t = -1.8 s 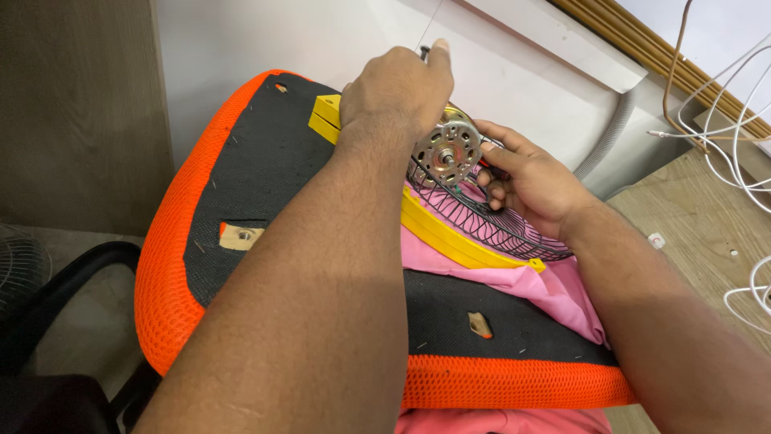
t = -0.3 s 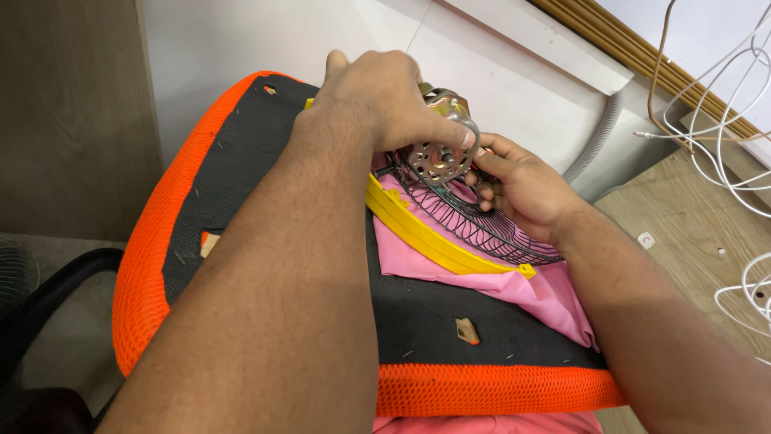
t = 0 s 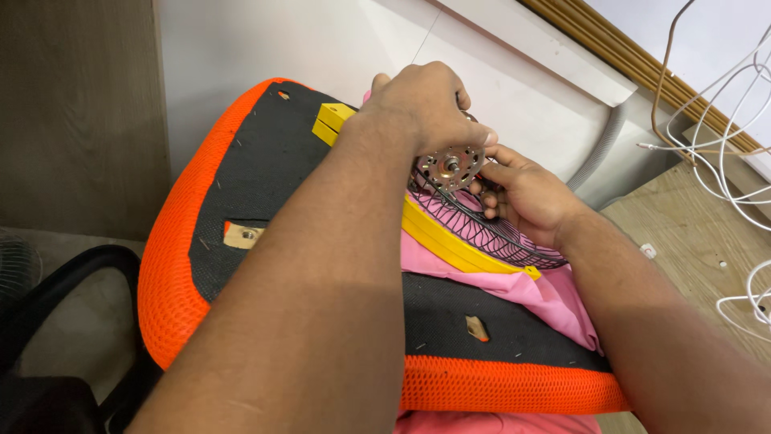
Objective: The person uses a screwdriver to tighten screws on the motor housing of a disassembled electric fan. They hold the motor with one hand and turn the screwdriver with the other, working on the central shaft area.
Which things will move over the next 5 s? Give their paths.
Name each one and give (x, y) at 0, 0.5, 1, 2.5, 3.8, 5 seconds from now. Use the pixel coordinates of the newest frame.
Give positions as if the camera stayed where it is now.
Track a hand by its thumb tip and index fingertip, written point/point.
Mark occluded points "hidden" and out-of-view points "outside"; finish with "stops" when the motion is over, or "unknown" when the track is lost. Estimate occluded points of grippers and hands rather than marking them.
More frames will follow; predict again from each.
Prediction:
red and black screwdriver: hidden hidden (492, 161) hidden (501, 99) (508, 74)
left hand: (488, 148)/(457, 112) (453, 171)/(398, 135) (468, 165)/(437, 133) (438, 79)/(438, 77) (471, 116)/(460, 67) (443, 106)/(439, 106)
right hand: (479, 163)/(466, 159) (480, 160)/(459, 151) (497, 147)/(474, 144) (488, 154)/(467, 152) (541, 112)/(517, 88) (535, 107)/(531, 67)

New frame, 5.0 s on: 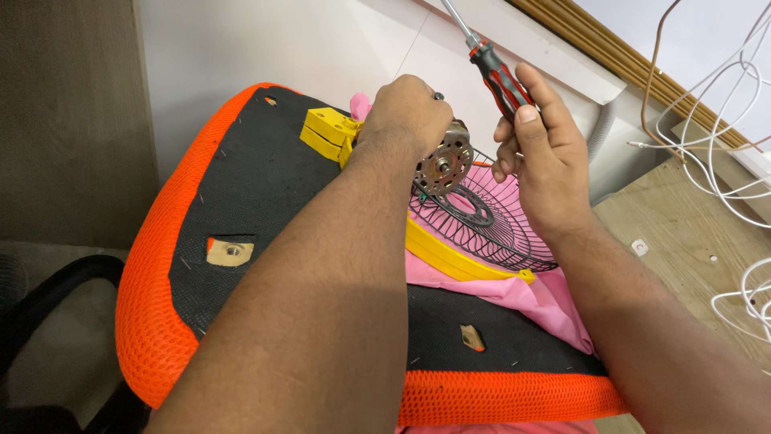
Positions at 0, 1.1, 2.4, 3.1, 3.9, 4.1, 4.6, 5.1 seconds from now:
red and black screwdriver: (499, 80) (493, 92) (513, 78) (481, 98) (476, 102) (476, 106) (479, 110) (483, 97)
black screw: (438, 96) (431, 78) (445, 89) (451, 93) (452, 96) stops
left hand: (434, 111)/(431, 110) (445, 87)/(427, 99) (451, 105)/(436, 106) (455, 111)/(438, 107) stops
right hand: (526, 113)/(522, 72) (525, 116)/(513, 86) (527, 112)/(530, 72) (507, 115)/(498, 91) (489, 128)/(486, 91) (479, 141)/(483, 97) (498, 129)/(482, 111) (502, 124)/(494, 93)

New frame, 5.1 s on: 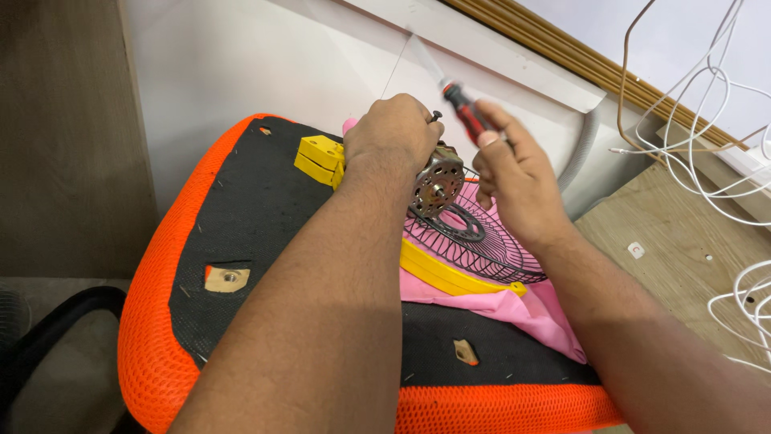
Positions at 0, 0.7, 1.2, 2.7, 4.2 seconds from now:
red and black screwdriver: (467, 113) (466, 120) (502, 89) (471, 122) (465, 129)
right hand: (486, 139)/(477, 109) (486, 139)/(475, 111) (520, 120)/(517, 84) (503, 139)/(483, 113) (491, 147)/(476, 125)

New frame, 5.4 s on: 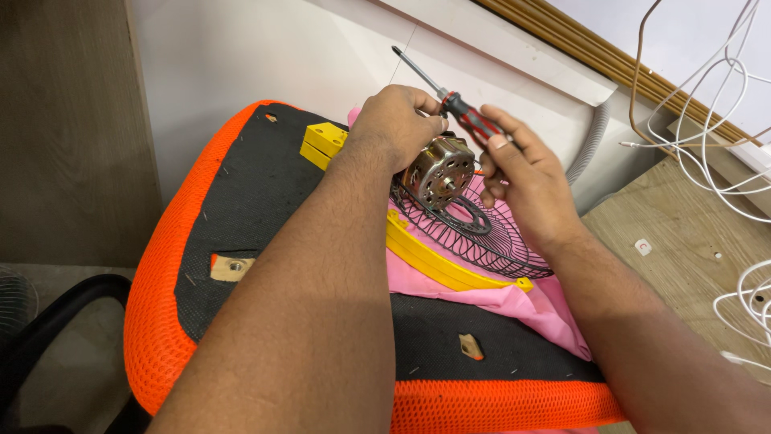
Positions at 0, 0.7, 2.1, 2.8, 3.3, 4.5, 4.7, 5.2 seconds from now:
red and black screwdriver: (472, 121) (470, 124) (471, 128) (464, 126) (486, 124) (512, 89) (466, 122) (467, 122)
left hand: (442, 125)/(437, 121) (445, 130)/(415, 94) (446, 133)/(438, 131) (444, 135)/(403, 90) (448, 133)/(437, 131) (474, 169)/(427, 139) (471, 169)/(433, 151) (465, 179)/(430, 141)
right hand: (496, 142)/(483, 113) (491, 143)/(479, 117) (495, 146)/(480, 122) (490, 145)/(473, 118) (513, 137)/(495, 115) (534, 123)/(527, 90) (489, 144)/(477, 117) (489, 141)/(476, 115)

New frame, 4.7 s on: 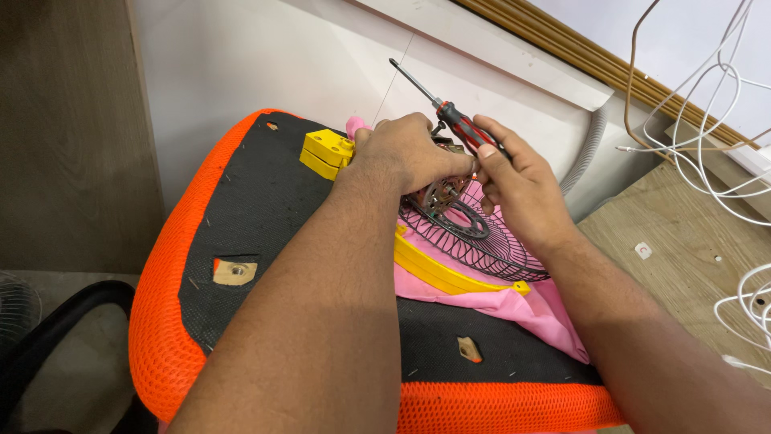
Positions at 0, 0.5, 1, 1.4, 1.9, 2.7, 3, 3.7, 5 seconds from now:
red and black screwdriver: (465, 129) (465, 129) (466, 131) (482, 123) (474, 126) (474, 133) (489, 109) (470, 96) (483, 135)
left hand: (470, 175)/(432, 157) (464, 185)/(429, 148) (461, 186)/(429, 150) (446, 121)/(438, 128) (453, 128)/(430, 136) (447, 131)/(424, 131) (443, 125)/(426, 130) (428, 127)/(426, 131) (451, 190)/(434, 146)
right hand: (487, 151)/(475, 123) (488, 148)/(474, 121) (486, 150)/(475, 123) (507, 143)/(493, 118) (502, 145)/(486, 123) (499, 146)/(482, 127) (521, 118)/(497, 105) (496, 118)/(481, 101) (513, 136)/(486, 134)

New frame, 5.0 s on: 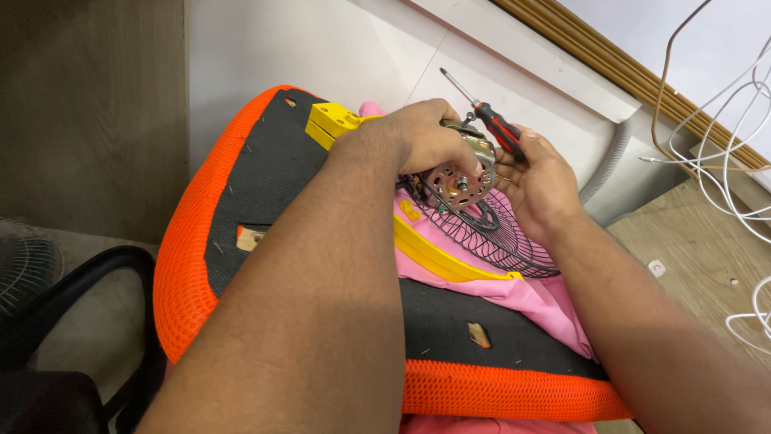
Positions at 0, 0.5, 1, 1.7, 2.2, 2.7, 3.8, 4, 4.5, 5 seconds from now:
metal fan motor: (460, 170) (453, 159) (458, 151) (453, 177) (459, 177) (456, 177) (454, 168) (453, 168) (447, 163) (454, 168)
red and black screwdriver: (500, 129) (486, 132) (504, 111) (484, 163) stops
left hand: (466, 179)/(452, 136) (447, 125)/(436, 94) (472, 167)/(462, 115) (464, 143)/(464, 137) (476, 132)/(468, 137) (474, 128)/(471, 135) (465, 104)/(448, 117) (463, 99)/(456, 106) (420, 112)/(422, 96) (487, 144)/(425, 148)
right hand: (530, 132)/(503, 128) (515, 131)/(486, 128) (542, 117)/(517, 110) (492, 154)/(476, 146) (485, 163)/(467, 152) (480, 166)/(464, 155) stops

